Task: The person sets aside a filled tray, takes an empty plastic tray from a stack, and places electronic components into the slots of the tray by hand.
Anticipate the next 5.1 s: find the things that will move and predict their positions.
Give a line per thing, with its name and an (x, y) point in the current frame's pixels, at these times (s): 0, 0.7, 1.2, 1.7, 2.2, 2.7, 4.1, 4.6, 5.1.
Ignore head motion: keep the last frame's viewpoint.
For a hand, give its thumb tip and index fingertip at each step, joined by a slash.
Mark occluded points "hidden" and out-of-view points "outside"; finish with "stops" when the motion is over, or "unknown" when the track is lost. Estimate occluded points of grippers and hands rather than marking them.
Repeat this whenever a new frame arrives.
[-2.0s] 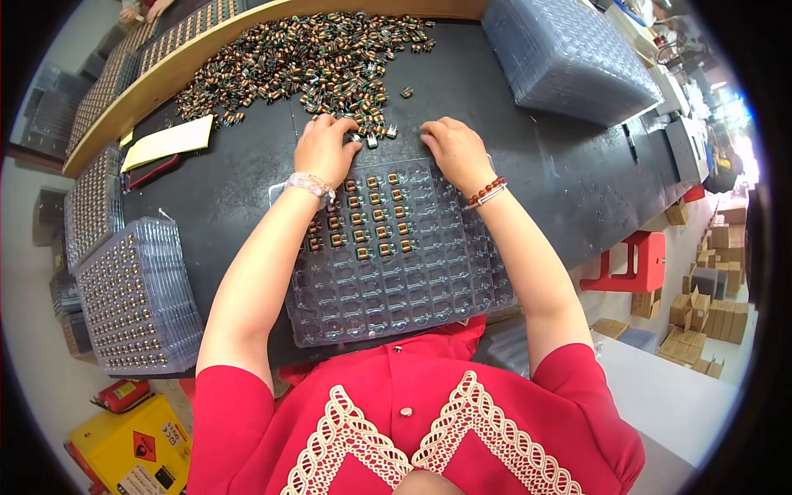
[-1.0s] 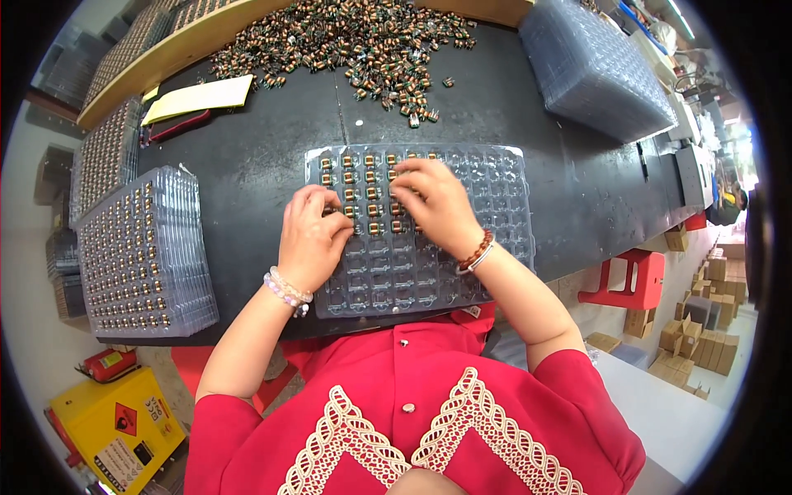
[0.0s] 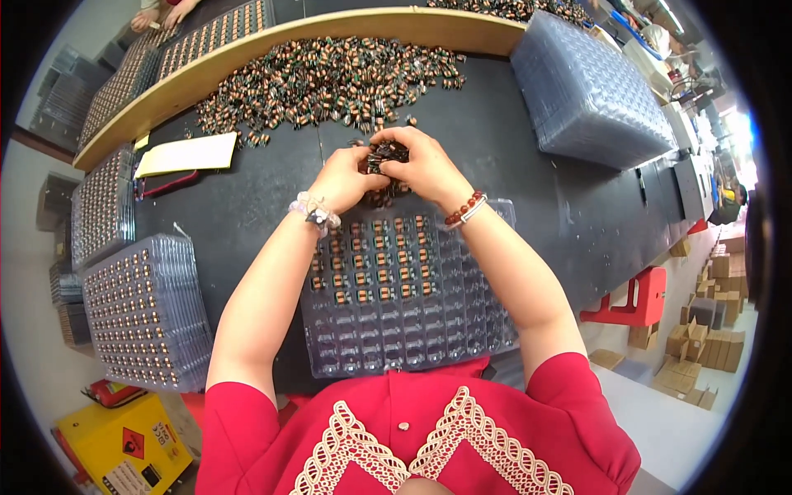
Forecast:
handful of copper coil components: (384, 161) (382, 270) stops
left hand: (382, 186)/(378, 170) (335, 266)/(335, 249) (326, 299)/(332, 287) (319, 298)/(321, 295) (320, 312)/(319, 305) (301, 301)/(300, 290) (365, 279)/(358, 266) (364, 307)/(361, 297) (366, 283)/(368, 272)
right hand: (386, 167)/(379, 140) (394, 251)/(384, 230) (414, 285)/(407, 264) (421, 293)/(414, 278) (441, 296)/(440, 288) (434, 296)/(433, 290) (411, 278)/(411, 264) (415, 291)/(411, 283) (417, 310)/(415, 306)

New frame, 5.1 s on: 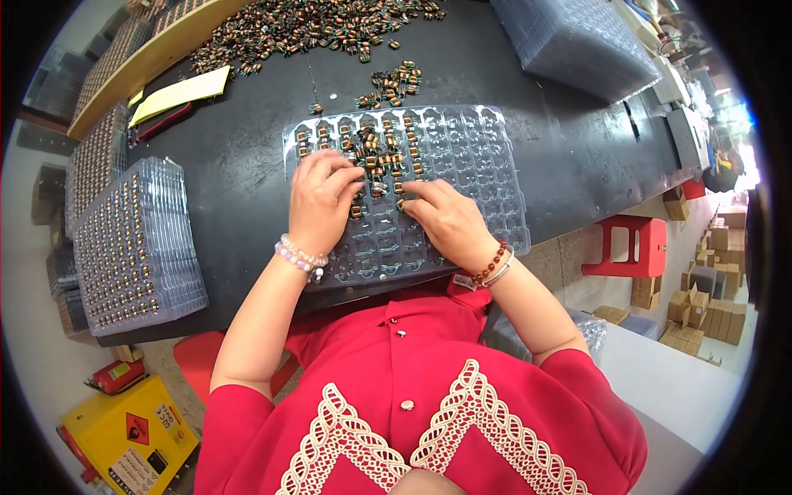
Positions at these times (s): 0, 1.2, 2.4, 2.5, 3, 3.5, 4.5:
left hand: (359, 187)/(360, 173) (355, 173)/(362, 150) (334, 202)/(331, 198) (338, 178)/(335, 171) (344, 159)/(342, 137) (359, 226)/(362, 216) (345, 179)/(350, 162)
right hand: (414, 213)/(411, 207) (395, 159)/(390, 145) (410, 206)/(406, 196) (417, 206)/(414, 196) (410, 225)/(412, 218) (400, 181)/(385, 171) (426, 208)/(423, 197)

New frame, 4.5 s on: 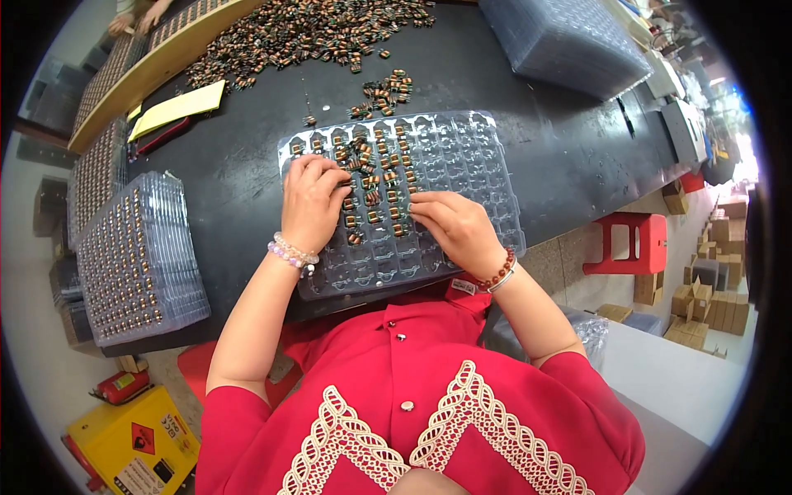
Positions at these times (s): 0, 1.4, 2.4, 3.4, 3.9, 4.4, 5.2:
left hand: (341, 189)/(344, 173) (351, 232)/(349, 224) (330, 171)/(328, 165) (328, 204)/(329, 199) (368, 222)/(365, 208) (371, 208)/(367, 201) (359, 249)/(353, 244)
right hand: (420, 216)/(416, 205) (402, 211)/(400, 198) (359, 225)/(354, 215) (380, 165)/(376, 156) (395, 197)/(393, 186) (408, 259)/(409, 250) (396, 170)/(393, 160)

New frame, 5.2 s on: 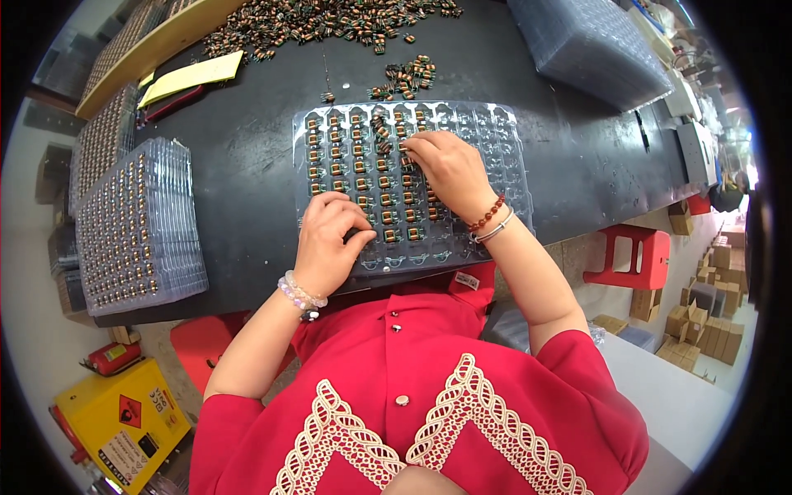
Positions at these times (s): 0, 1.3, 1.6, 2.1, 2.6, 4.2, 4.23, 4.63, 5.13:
left hand: (367, 232)/(361, 227) (349, 158)/(360, 146) (335, 201)/(340, 184) (344, 227)/(341, 223) (373, 141)/(378, 128) (334, 206)/(332, 192) (340, 194)/(337, 180) (368, 168)/(365, 162) (369, 263)/(375, 254)
right hand: (412, 155)/(409, 145) (432, 214)/(430, 205) (415, 173)/(404, 162) (419, 184)/(413, 174) (407, 191)/(402, 181) (391, 243)/(390, 233) (393, 243)/(391, 233) (402, 257)/(402, 249) (424, 248)/(420, 240)

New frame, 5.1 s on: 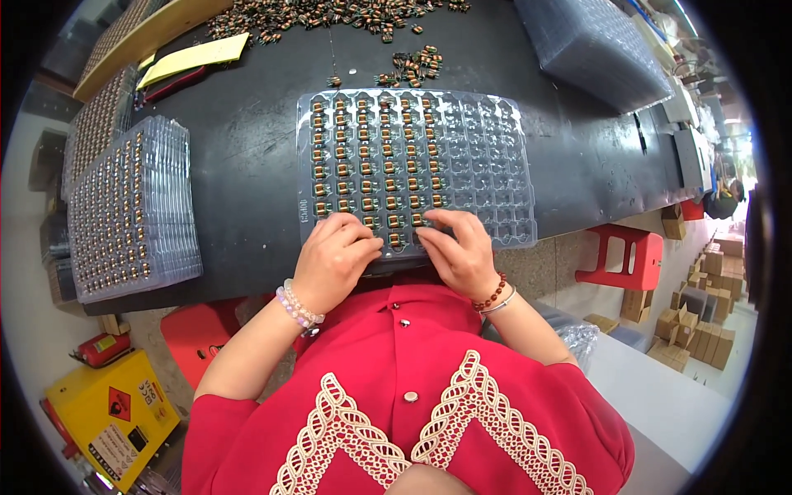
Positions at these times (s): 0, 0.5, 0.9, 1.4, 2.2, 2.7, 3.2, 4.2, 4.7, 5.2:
handful of copper coil components: (415, 67) (415, 67) (403, 70) (408, 104) (410, 162) stops
left hand: (371, 251)/(378, 241) (343, 107)/(345, 95) (397, 98)/(385, 66) (394, 134)/(398, 112) (407, 235)/(409, 218) (419, 244)/(420, 233) (392, 194)/(384, 186) (355, 224)/(356, 212) (348, 243)/(346, 236) (395, 182)/(396, 171)
right hand: (426, 238)/(424, 228) (445, 100)/(440, 66) (409, 97)/(398, 60) (412, 136)/(402, 109) (444, 216)/(439, 191) (455, 231)/(449, 215) (452, 256)/(438, 242) (457, 251)/(445, 239) (462, 253)/(446, 236) (427, 204)/(418, 190)

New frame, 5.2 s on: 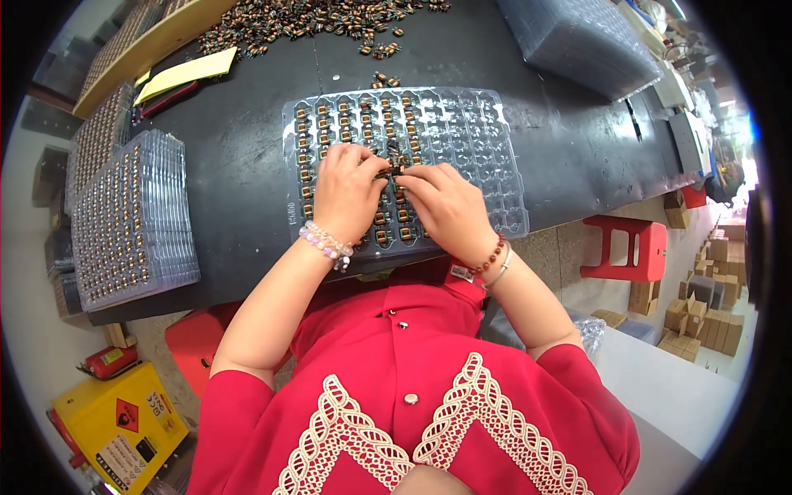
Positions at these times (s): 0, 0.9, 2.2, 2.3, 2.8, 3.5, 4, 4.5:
clear plastic slotted tray: (405, 173) (405, 173) (385, 176) stops
left hand: (382, 180)/(382, 169) (313, 253)/(320, 244) (333, 167)/(334, 157) (327, 159)/(327, 153) (382, 117)/(385, 102) (343, 152)/(341, 141) (363, 136)/(363, 127) (418, 111)/(419, 110)
right hand: (415, 200)/(404, 186) (489, 149)/(486, 132) (473, 115)/(473, 103) (464, 105)/(464, 95) (463, 112)/(464, 108) (374, 184)/(368, 163) (387, 173)/(380, 159) (458, 125)/(451, 117)

